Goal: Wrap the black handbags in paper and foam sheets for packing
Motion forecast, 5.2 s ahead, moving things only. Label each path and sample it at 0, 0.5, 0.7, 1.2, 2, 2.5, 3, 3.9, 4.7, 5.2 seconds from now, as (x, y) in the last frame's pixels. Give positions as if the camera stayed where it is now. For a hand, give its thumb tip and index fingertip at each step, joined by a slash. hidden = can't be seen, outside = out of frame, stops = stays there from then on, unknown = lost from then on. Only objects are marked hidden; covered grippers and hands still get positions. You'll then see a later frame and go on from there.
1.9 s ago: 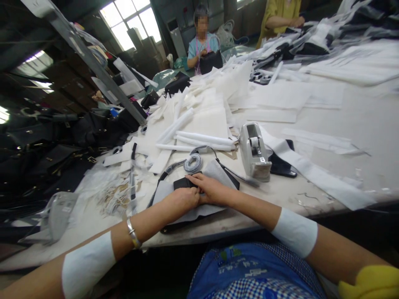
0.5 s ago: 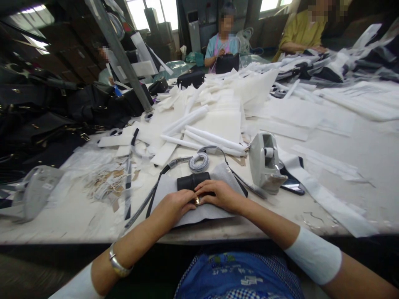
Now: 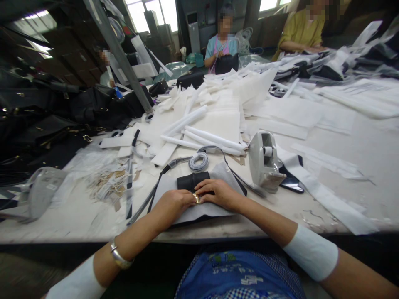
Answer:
left hand: (195, 203)/(198, 205) (195, 204)/(196, 206) (194, 205)/(194, 208) (192, 205)/(194, 208) (193, 202)/(193, 204) (194, 198)/(195, 200) (197, 200)/(201, 199) (197, 192)/(199, 193) (196, 179)/(195, 184) (145, 200)/(147, 197)

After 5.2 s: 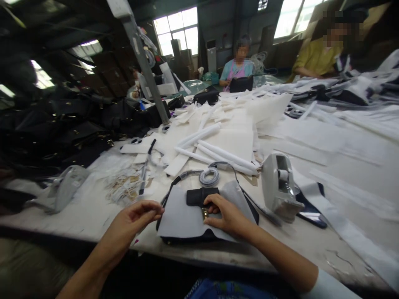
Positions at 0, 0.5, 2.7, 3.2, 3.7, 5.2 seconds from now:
left hand: (159, 210)/(159, 207) outside/(98, 282) unknown

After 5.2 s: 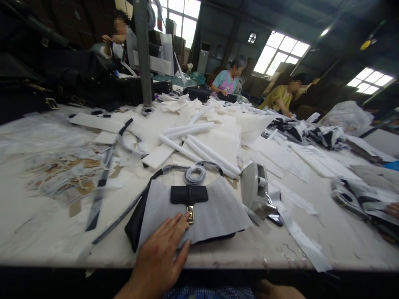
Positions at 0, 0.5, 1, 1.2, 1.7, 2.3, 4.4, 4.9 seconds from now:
rectangular white foam pad: hidden hidden hidden hidden hidden hidden (181, 113) (207, 165)
left hand: (188, 242)/(191, 220) (188, 244)/(193, 222) (184, 234)/(191, 222) stops

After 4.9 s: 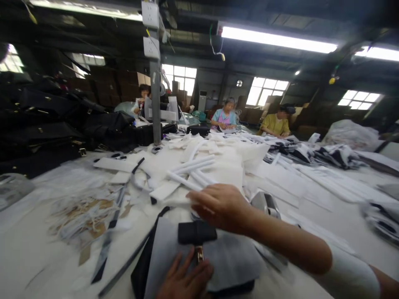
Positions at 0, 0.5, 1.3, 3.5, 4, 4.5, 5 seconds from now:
black handbag with wrapping sheet: (197, 253) (197, 253) (197, 253) (197, 253) (195, 259) (202, 268) (203, 262)
rectangular white foam pad: (209, 202) (187, 248) (198, 264) hidden (203, 260) (206, 262) (204, 267)
rolled white foam tube: (195, 167) (195, 167) (195, 167) (193, 169) (203, 231) hidden hidden
right hand: (196, 207)/(191, 199) (217, 251)/(201, 236) (209, 284)/(200, 260) (205, 172)/(202, 168) (263, 242)/(250, 226) outside/(238, 290) outside/(233, 285)

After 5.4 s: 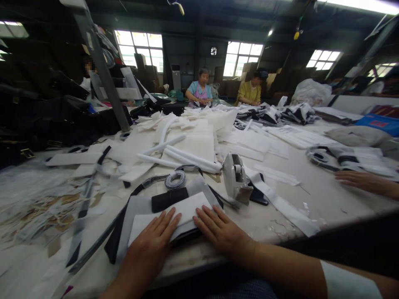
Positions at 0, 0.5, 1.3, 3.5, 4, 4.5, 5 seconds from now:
black handbag with wrapping sheet: (171, 216) (171, 216) (171, 216) (156, 209) (151, 213) (152, 216) (170, 223)
rectangular white foam pad: (171, 218) (171, 218) (171, 218) (143, 213) (132, 216) (145, 214) (168, 225)
long white paper strip: hidden hidden hidden (229, 222) (218, 238) (205, 257) (211, 283)
left hand: (170, 237)/(180, 216) (169, 234)/(176, 213) (171, 230)/(186, 210) (159, 217)/(157, 195) (154, 217)/(148, 195) (155, 227)/(159, 202) (174, 242)/(189, 223)
right hand: (208, 233)/(194, 221) (200, 218)/(190, 211) (203, 218)/(192, 211) (213, 227)/(206, 216) unknown

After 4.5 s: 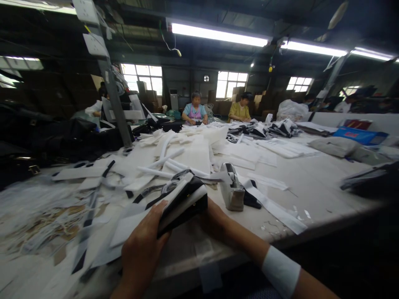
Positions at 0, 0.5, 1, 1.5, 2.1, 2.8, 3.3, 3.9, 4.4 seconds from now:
black handbag with wrapping sheet: (156, 218) (171, 225) stops
rectangular white foam pad: (150, 214) (170, 226) stops
long white paper strip: (204, 253) (210, 270) (203, 232) (199, 211) (196, 196) (196, 200) (192, 200) (199, 216) (204, 224)
left hand: (158, 226)/(163, 202) (175, 240)/(188, 223) (178, 244)/(189, 227) (182, 241)/(188, 226) (183, 239)/(188, 226) (183, 241)/(189, 226) (183, 241)/(189, 226) (175, 243)/(189, 227) (187, 246)/(200, 219)
right hand: (193, 210)/(188, 205) (223, 256)/(209, 246) (204, 227)/(199, 220) (184, 188)/(185, 186) (183, 185)/(185, 185) (193, 192)/(198, 198) (195, 198)/(192, 206) (206, 238)/(193, 229) (204, 241)/(194, 231)

